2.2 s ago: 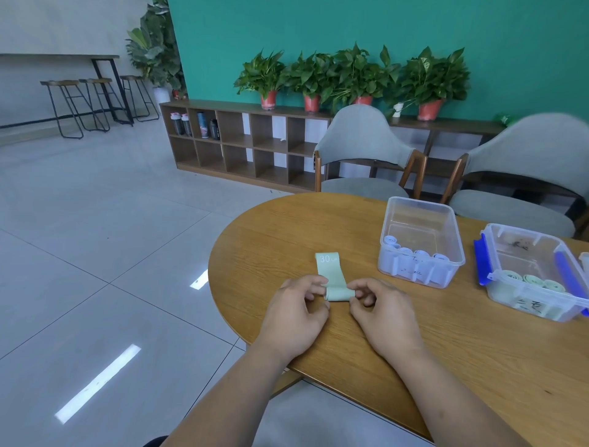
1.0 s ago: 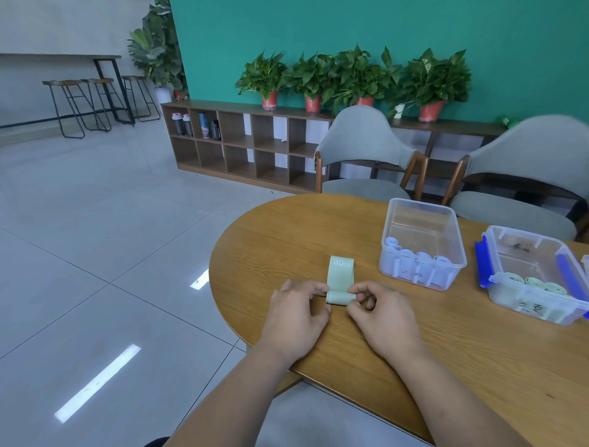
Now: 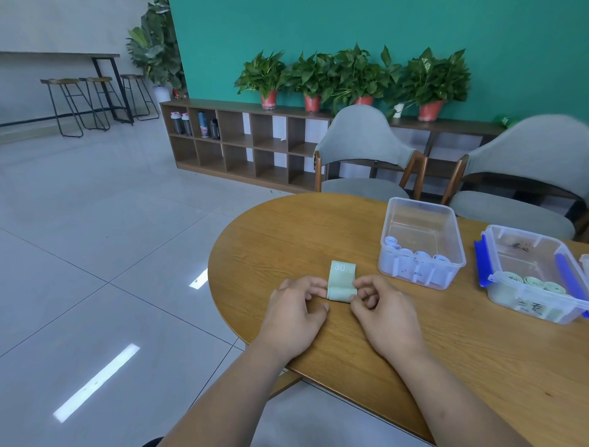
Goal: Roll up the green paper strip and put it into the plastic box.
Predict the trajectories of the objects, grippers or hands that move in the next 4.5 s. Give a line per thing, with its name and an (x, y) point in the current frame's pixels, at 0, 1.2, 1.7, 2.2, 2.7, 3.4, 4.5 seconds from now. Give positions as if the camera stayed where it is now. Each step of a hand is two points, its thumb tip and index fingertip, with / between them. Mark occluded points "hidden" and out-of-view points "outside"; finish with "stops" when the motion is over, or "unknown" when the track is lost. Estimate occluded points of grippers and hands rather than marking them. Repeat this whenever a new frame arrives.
right hand: (354, 300)/(355, 289) (352, 299)/(352, 285) (351, 298)/(352, 282) (350, 300)/(354, 285) (349, 292)/(349, 281) (339, 302)/(338, 284) (343, 298)/(344, 285)

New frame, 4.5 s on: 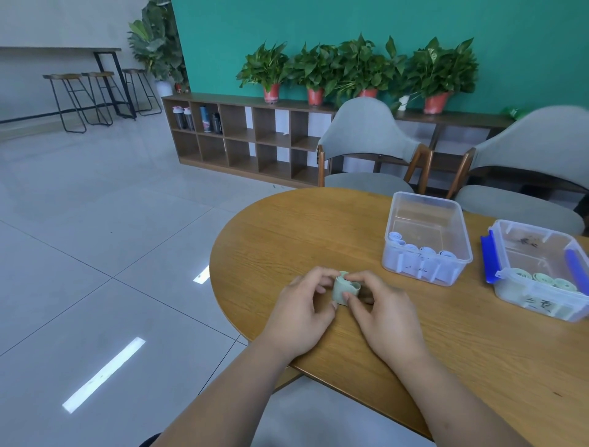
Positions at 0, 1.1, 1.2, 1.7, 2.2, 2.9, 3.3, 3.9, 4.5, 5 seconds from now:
green paper strip: (345, 289) (351, 292) (356, 291) (423, 282) (504, 282) (572, 254) (569, 233) (529, 253) (521, 257) (518, 260)
left hand: (334, 303)/(340, 273) (354, 315)/(342, 263) (358, 311)/(347, 262) (428, 305)/(418, 255) (484, 291)/(470, 250) (554, 272)/(559, 222) (554, 252)/(560, 207) (527, 284)/(531, 222) (529, 285)/(523, 229) (529, 286)/(516, 225)
right hand: (346, 294)/(348, 281) (359, 282)/(363, 269) (363, 282)/(367, 273) (427, 277)/(418, 269) (503, 280)/(502, 262) (575, 271)/(559, 241) (587, 236)/(558, 216) (541, 259)/(521, 245) (530, 268)/(514, 253) (521, 265)/(509, 256)

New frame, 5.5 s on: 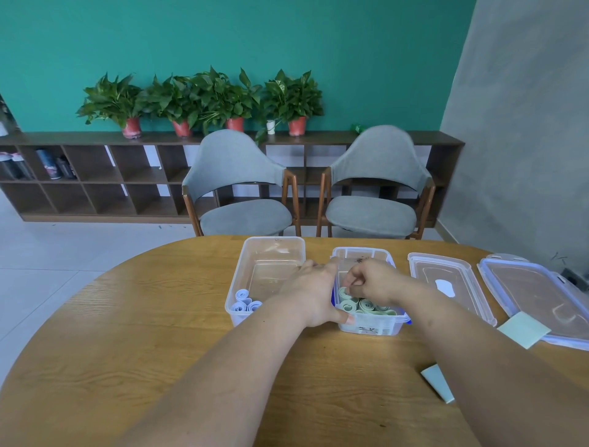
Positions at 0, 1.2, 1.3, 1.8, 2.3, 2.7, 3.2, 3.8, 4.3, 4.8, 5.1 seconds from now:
green paper strip: (506, 339) (506, 339) (506, 339) (506, 339) (506, 339) (506, 339) (507, 361) (538, 307) (488, 326) (348, 346) (237, 353)
left hand: (352, 323)/(337, 260) (354, 319)/(340, 258) (353, 319)/(340, 256) (363, 322)/(355, 261) (410, 359)/(403, 298) (437, 397)/(433, 345) (424, 391)/(427, 353) (432, 338)/(457, 318) (412, 303)/(432, 279) (331, 277)/(334, 281) (230, 265)/(238, 276)
right hand: (348, 291)/(345, 290) (353, 288)/(355, 292) (356, 287)/(357, 292) (372, 278)/(353, 265) (432, 296)/(416, 272) (465, 357)/(451, 325) (440, 389)/(440, 372) outside/(575, 246) (558, 208)/(523, 211) (361, 220)/(340, 220) (255, 262)/(254, 246)

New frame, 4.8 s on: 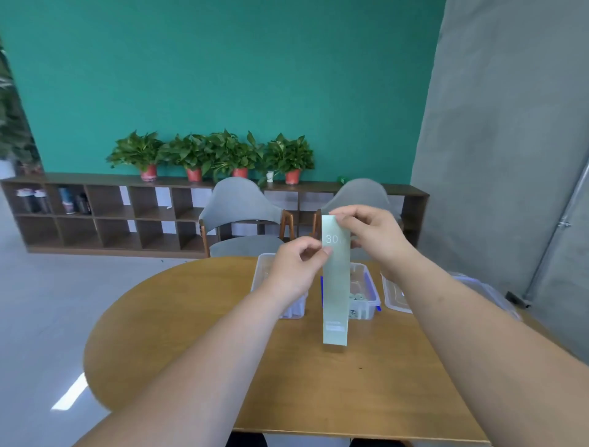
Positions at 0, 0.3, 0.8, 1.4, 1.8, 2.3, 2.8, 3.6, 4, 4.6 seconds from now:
green paper strip: (336, 280) (279, 284) (239, 323) (214, 339) (214, 349) (214, 329) (210, 324) (206, 320) stops
left hand: (327, 248)/(328, 252) (275, 242)/(278, 249) (217, 271)/(221, 272) (201, 301)/(205, 299) (191, 321)/(196, 316) (196, 326)/(199, 311) (222, 356)/(214, 329) (211, 359)/(208, 350) (205, 359)/(207, 355) (205, 362)/(207, 355)
right hand: (342, 217)/(332, 218) (291, 237)/(288, 233) (234, 271)/(230, 266) (220, 302)/(220, 292) (221, 321)/(220, 309) (225, 320)/(221, 307) (225, 339)/(225, 328) (219, 361)/(219, 355) stops

